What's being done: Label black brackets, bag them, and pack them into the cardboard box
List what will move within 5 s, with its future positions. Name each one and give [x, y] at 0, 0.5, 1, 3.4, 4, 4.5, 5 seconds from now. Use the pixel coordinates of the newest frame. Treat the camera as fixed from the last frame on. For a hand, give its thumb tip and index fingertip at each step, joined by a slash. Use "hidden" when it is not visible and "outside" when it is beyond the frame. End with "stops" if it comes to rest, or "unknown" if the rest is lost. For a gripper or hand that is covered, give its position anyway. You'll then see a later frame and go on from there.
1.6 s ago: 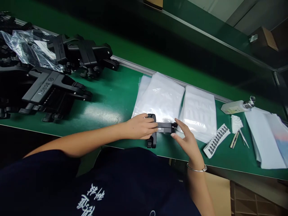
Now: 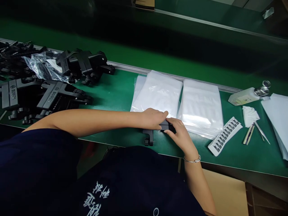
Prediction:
black plastic bracket: [157, 128] [157, 126] [151, 127] hidden [173, 123] [158, 120] [145, 134]
clear plastic bag: [158, 97] [158, 97] [158, 97] [157, 101] [161, 107] [162, 125] [162, 137]
small barcode sticker: hidden [157, 128] [152, 129] hidden hidden hidden [142, 136]
left hand: [160, 128]/[164, 118] [157, 127]/[162, 119] [141, 104]/[144, 101] [147, 123]/[147, 126] [152, 128]/[155, 126] [186, 166]/[194, 165] [150, 135]/[160, 126]
right hand: [164, 130]/[164, 119] [164, 130]/[164, 119] [159, 133]/[159, 121] unknown

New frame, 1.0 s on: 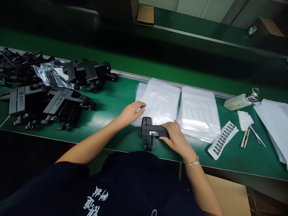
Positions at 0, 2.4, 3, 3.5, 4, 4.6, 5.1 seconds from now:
black plastic bracket: [153, 131] hidden [174, 127] [159, 124] [147, 138] [153, 149] [204, 167]
clear plastic bag: [159, 102] [157, 106] [162, 112] [163, 129] [163, 141] [158, 152] [197, 166]
small barcode sticker: [154, 133] hidden hidden hidden [145, 140] [153, 154] [181, 161]
left hand: [143, 109]/[146, 107] [148, 127]/[148, 130] [154, 132]/[157, 130] [188, 168]/[195, 168] [153, 139]/[161, 129] [166, 149]/[177, 114] [200, 163]/[207, 135]

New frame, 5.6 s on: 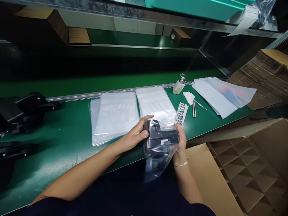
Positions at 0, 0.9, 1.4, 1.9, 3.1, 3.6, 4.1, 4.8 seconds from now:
black plastic bracket: [160, 138] [146, 140] [153, 152] hidden hidden hidden hidden hidden
black plastic bracket: hidden hidden hidden hidden hidden outside [99, 132] [131, 135]
clear plastic bag: [160, 147] [146, 147] [158, 154] hidden hidden hidden hidden hidden
small barcode sticker: [165, 142] [145, 145] hidden hidden hidden hidden hidden hidden
left hand: [151, 132]/[155, 116] [133, 128]/[138, 119] [150, 155]/[152, 121] [171, 153]/[173, 128] [111, 142]/[116, 133] outside [102, 138]/[109, 123] [124, 139]/[122, 126]
right hand: [179, 125]/[171, 130] [168, 128]/[167, 134] unknown

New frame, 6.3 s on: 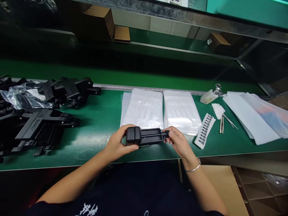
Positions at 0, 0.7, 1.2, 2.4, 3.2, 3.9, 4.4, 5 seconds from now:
black plastic bracket: [145, 136] [148, 137] [150, 137] [148, 134] [145, 129] [150, 127] [152, 122] [162, 137]
left hand: [139, 145]/[135, 128] [141, 132]/[140, 123] [145, 132]/[143, 123] [143, 124]/[142, 124] [135, 122]/[136, 118] [141, 120]/[141, 117] [141, 109]/[146, 114] [157, 121]/[160, 117]
right hand: [169, 130]/[164, 133] [172, 136]/[170, 130] [177, 127]/[171, 133] [171, 133]/[168, 129] [164, 129]/[161, 124] [171, 127]/[164, 126] [168, 140]/[168, 127] [166, 144]/[163, 132]

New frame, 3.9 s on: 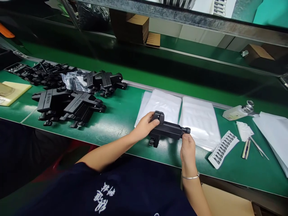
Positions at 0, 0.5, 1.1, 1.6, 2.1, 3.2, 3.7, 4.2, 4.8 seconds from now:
black plastic bracket: [165, 129] [167, 124] [175, 142] [171, 138] [162, 134] [170, 138] [164, 137] [155, 127] [155, 128]
strip of barcode labels: [223, 149] [223, 149] [223, 149] [223, 149] [223, 149] [219, 149] [216, 150] [216, 150] [220, 154]
left hand: [160, 120]/[159, 117] [161, 109]/[163, 116] [176, 124]/[178, 121] [159, 141]/[164, 119] [157, 118]/[162, 124] [158, 132]/[159, 114] [151, 131]/[152, 113] [154, 119]/[152, 111] [212, 165]/[218, 162]
right hand: [186, 134]/[179, 132] [182, 146]/[184, 133] [179, 149]/[177, 138] [188, 148]/[184, 131] [170, 145]/[173, 135] [218, 142]/[232, 146] [221, 141]/[225, 142] [218, 169]/[220, 174] [219, 174]/[212, 172]

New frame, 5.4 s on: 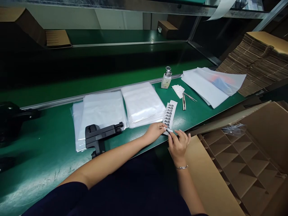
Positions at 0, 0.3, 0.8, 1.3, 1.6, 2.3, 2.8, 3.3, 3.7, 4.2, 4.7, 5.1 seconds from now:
black plastic bracket: [102, 134] [102, 134] [108, 135] [109, 135] [109, 136] [109, 136] [107, 136] [107, 136] [108, 136] [113, 136] stops
small barcode sticker: [169, 130] [173, 126] [104, 138] [106, 138] [106, 138] [105, 139] [105, 138] [105, 139] [105, 138] hidden hidden hidden
left hand: [165, 129]/[168, 127] [140, 138]/[146, 125] [98, 140]/[104, 129] [98, 140]/[103, 129] [98, 140]/[103, 129] [97, 144]/[103, 139] [98, 145]/[98, 138] [98, 145]/[98, 138] [98, 146]/[106, 141] [110, 146]/[114, 137] unknown
right hand: [170, 135]/[169, 134] [178, 131]/[173, 131] [107, 134]/[110, 139] [108, 133]/[111, 138] [108, 133]/[110, 138] [108, 134]/[111, 139] [107, 133]/[110, 140] [107, 133]/[110, 139] [108, 133]/[111, 138] [118, 134]/[116, 124] stops

